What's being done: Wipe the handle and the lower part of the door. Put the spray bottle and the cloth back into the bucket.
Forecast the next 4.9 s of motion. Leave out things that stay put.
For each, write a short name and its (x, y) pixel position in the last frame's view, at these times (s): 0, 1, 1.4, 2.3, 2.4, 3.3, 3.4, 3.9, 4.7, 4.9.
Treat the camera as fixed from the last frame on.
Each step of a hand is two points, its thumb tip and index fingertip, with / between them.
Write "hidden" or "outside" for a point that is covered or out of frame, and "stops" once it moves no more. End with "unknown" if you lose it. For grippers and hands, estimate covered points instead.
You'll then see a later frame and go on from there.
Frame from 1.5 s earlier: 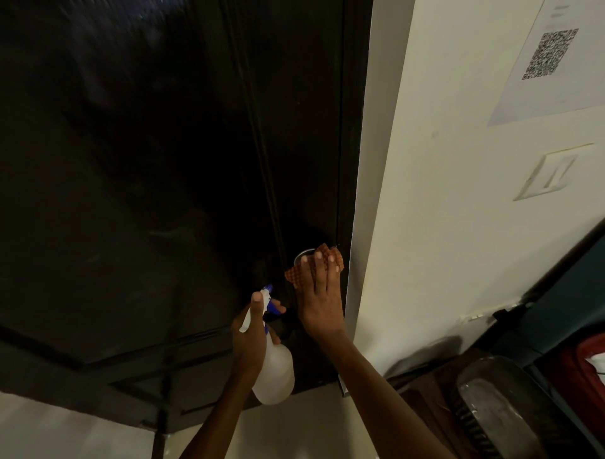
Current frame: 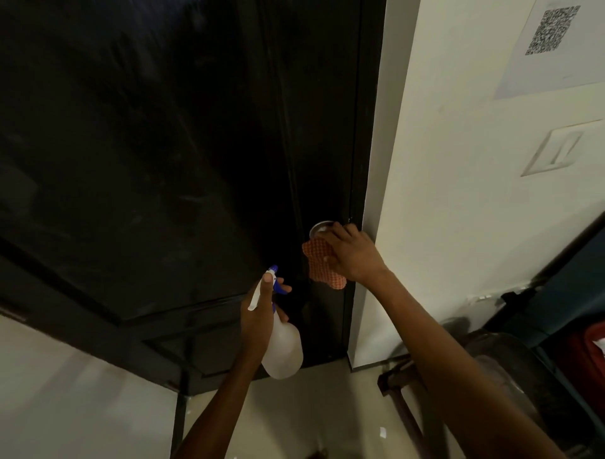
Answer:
white spray bottle with blue nozzle: (280, 337) (392, 355) (524, 362) (513, 365) (522, 366) (538, 372) stops
orange checked cloth: (322, 263) (483, 375) (599, 397) outside outside (588, 410) (592, 405) (587, 423) outside (575, 448)
left hand: (267, 271)/(281, 285) (405, 320)/(401, 318) (504, 340)/(503, 342) (511, 360)/(498, 350) (516, 361)/(503, 342) (582, 414)/(577, 408) (589, 416)/(579, 400) (575, 408)/(578, 408) (489, 423)/(489, 419) (484, 410)/(484, 406)
right hand: (328, 259)/(323, 231) (490, 375)/(496, 376) outside outside outside (595, 401)/(584, 386) (591, 400)/(582, 382) (590, 396)/(558, 405) outside/(602, 434) outside

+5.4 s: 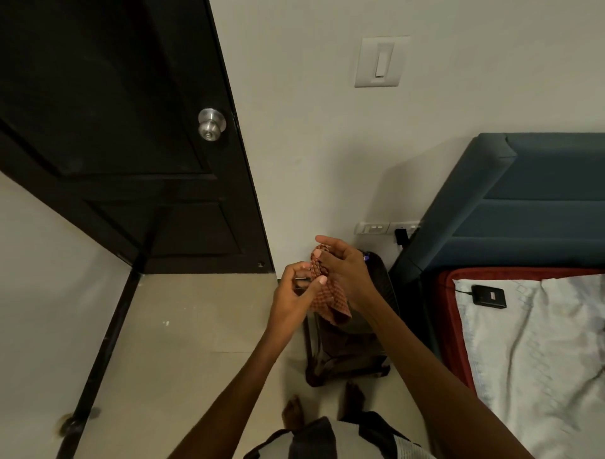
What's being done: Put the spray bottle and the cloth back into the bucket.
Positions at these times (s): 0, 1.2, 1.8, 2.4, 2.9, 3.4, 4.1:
orange checked cloth: (328, 292) (316, 255) (336, 260) (334, 271) (328, 244) (326, 282) (328, 299)
left hand: (322, 277)/(311, 265) (313, 244)/(314, 242) (310, 260)/(315, 246) (293, 259)/(297, 253) (290, 234)/(290, 236) (293, 279)/(297, 280) (319, 335)/(321, 328)
right hand: (318, 251)/(315, 240) (321, 274)/(318, 254) (363, 230)/(353, 228) (378, 248)/(372, 251) (365, 235)/(361, 241) (361, 293)/(358, 294) (353, 324)/(349, 308)

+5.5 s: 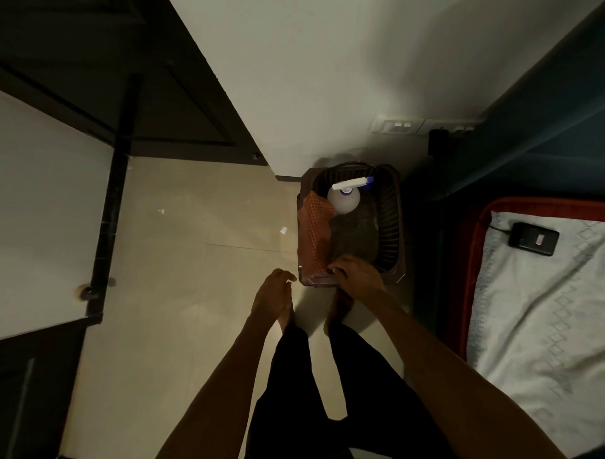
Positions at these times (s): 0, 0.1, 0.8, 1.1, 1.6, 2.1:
orange checked cloth: (315, 234) (314, 227) (314, 222) (314, 220) (315, 208) (316, 217)
left hand: (284, 282)/(291, 279) (282, 278)/(290, 277) (308, 197)/(308, 191) (306, 190)/(299, 194) (318, 167)/(313, 171) (318, 182)/(310, 187)
right hand: (335, 268)/(332, 266) (336, 262)/(332, 261) (314, 265)/(325, 263) (312, 269)/(323, 269) (309, 253)/(318, 257) (312, 261)/(320, 264)

